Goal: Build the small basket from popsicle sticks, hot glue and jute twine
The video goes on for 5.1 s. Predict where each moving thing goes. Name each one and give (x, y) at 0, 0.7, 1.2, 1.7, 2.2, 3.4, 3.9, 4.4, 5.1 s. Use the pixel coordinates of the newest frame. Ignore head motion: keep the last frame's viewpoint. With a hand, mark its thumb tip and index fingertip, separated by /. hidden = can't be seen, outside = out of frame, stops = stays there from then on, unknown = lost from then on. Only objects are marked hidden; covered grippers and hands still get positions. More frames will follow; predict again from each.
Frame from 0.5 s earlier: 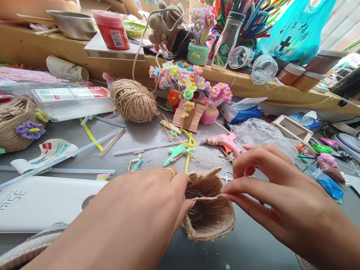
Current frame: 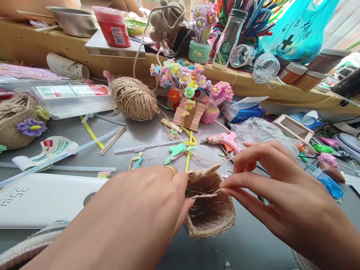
left hand: (182, 196)/(175, 211) (178, 196)/(178, 208) (179, 200)/(178, 210) (189, 198)/(180, 216) (185, 197)/(178, 213) (196, 214)/(173, 199) (194, 208)/(171, 202) (196, 208)/(175, 201) (197, 206)/(171, 204)
right hand: (232, 183)/(226, 189) (230, 184)/(224, 185) (234, 190)/(230, 193) (237, 192)/(232, 198) (231, 192)/(229, 198) (223, 187)/(230, 201) (224, 188)/(232, 205) (225, 189)/(231, 206) (238, 192)/(227, 193)

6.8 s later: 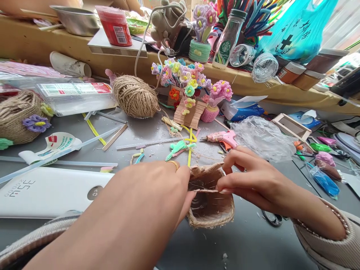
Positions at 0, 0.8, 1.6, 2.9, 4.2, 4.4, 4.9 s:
small jute-wrapped basket: (210, 197) (210, 196) (209, 198) (210, 197) (210, 197) (214, 211) (218, 231)
left hand: (187, 200)/(169, 198) (194, 197)/(171, 196) (193, 195)/(173, 197) (191, 193)/(179, 195) (190, 192)/(173, 196) (182, 216)/(171, 223) (171, 245)/(181, 257)
right hand: (227, 185)/(221, 192) (266, 150)/(272, 164) (224, 183)/(231, 194) (227, 185)/(220, 195) (245, 200)/(221, 185) (261, 233)/(231, 212) (254, 265)/(260, 264)

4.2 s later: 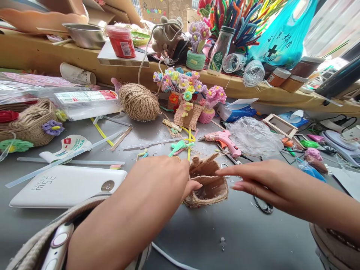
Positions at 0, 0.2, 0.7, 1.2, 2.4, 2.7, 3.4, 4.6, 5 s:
small jute-wrapped basket: (207, 184) (211, 195) (214, 210) (211, 206) (209, 183) (208, 183) (210, 183) (215, 183) (215, 184)
wooden popsicle stick: (218, 125) (218, 125) (218, 125) (218, 125) hidden hidden (258, 153) (217, 169) (213, 171)
left hand: (190, 181)/(176, 184) (184, 201)/(175, 206) (176, 222)/(184, 230) (179, 216)/(185, 227) (189, 175)/(183, 187) (190, 177)/(182, 189) (197, 172)/(187, 176) (212, 162)/(218, 143) (216, 160)/(216, 143)
right hand: (235, 184)/(216, 175) (248, 210)/(224, 195) (242, 233)/(248, 234) (229, 220)/(224, 208) (209, 123)/(211, 118) (211, 121)/(212, 115) (267, 155)/(264, 156) (227, 168)/(224, 170) (221, 172)/(218, 175)

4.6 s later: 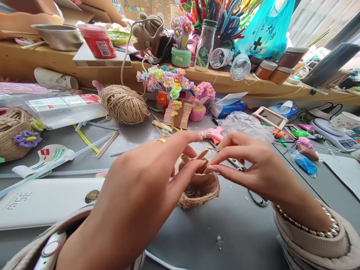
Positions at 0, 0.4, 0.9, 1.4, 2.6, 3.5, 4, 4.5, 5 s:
small jute-wrapped basket: (200, 185) (199, 186) (199, 185) (199, 185) (209, 188) (210, 187) (210, 187) (210, 187) (209, 183)
wooden popsicle stick: (206, 168) (203, 170) (203, 171) (203, 176) (203, 174) (203, 173) (203, 174) (203, 174) (207, 165)
left hand: (195, 162)/(201, 141) (199, 160)/(199, 142) (197, 160)/(197, 142) (199, 161)/(200, 143) (204, 176)/(208, 165) (201, 173)/(208, 162) (203, 173)/(210, 161) (201, 174)/(208, 162) (199, 178)/(210, 158)
right hand: (214, 167)/(212, 170) (210, 172)/(208, 174) (210, 175)/(205, 176) (208, 177)/(206, 178) (211, 174)/(205, 176) (210, 170)/(205, 173) (210, 170)/(206, 175) (210, 170)/(209, 176) (223, 161)/(218, 163)

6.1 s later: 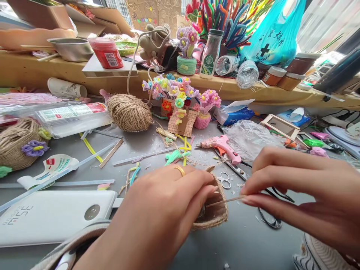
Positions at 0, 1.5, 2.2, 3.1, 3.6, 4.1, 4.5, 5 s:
small jute-wrapped basket: (211, 206) (214, 208) (214, 210) (205, 203) stops
wooden popsicle stick: (225, 201) (212, 195) (208, 194) stops
left hand: (203, 188)/(212, 188) (207, 197)/(207, 197) (203, 195)/(206, 191) (179, 202)/(190, 194) (174, 205)/(188, 195) (175, 204)/(189, 196) (177, 203)/(190, 201) (189, 199)/(187, 196)
right hand: (253, 197)/(252, 203) (216, 190)/(219, 194) (215, 191)/(220, 196) (217, 193)/(221, 198) (216, 194)/(222, 199) (220, 192)/(225, 200) (219, 191)/(227, 202) (215, 190)/(222, 201)

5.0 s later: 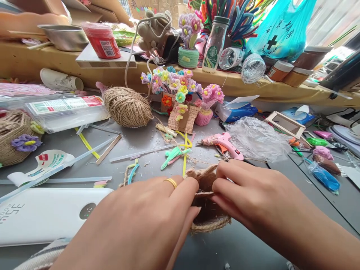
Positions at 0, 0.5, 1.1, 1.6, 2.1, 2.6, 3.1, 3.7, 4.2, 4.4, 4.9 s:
small jute-wrapped basket: (208, 204) (209, 205) (209, 205) (210, 205) (210, 205) (211, 203) (217, 204) (218, 206) (218, 208) stops
wooden popsicle stick: (208, 194) (208, 195) (209, 194) (210, 193) (210, 193) (213, 195) (217, 190) (221, 185) (215, 191) stops
left hand: (191, 201)/(189, 197) (195, 209)/(188, 206) (181, 207)/(186, 209) (181, 211)/(187, 204) (183, 211)/(188, 204) (180, 206)/(187, 203) (203, 199)/(213, 196) (200, 197)/(211, 196) (201, 195)/(211, 196) (199, 196)/(211, 192) (199, 198)/(210, 195)
right hand: (218, 190)/(226, 202) (219, 194)/(229, 208) (220, 195)/(228, 206) (222, 194)/(229, 203) (222, 192)/(230, 202) (231, 196)/(231, 201) unknown

